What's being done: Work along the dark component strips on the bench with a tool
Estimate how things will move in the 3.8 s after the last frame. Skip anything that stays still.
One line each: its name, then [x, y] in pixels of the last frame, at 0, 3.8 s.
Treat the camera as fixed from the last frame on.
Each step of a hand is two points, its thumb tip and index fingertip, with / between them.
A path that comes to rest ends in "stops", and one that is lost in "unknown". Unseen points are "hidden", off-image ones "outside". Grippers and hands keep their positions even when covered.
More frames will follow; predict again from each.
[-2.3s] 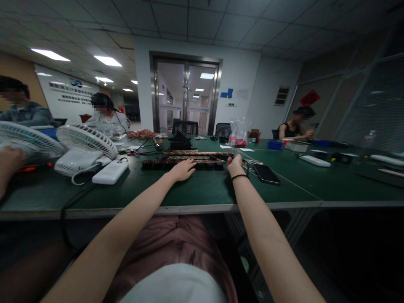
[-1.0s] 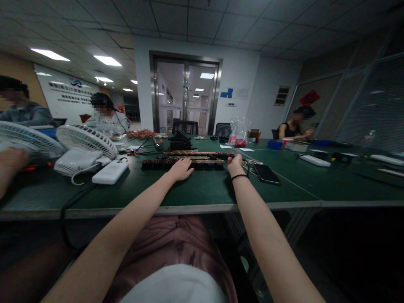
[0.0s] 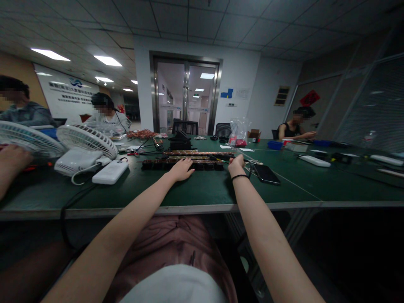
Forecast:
right hand: [238, 157]/[238, 156] [227, 155]/[227, 156]

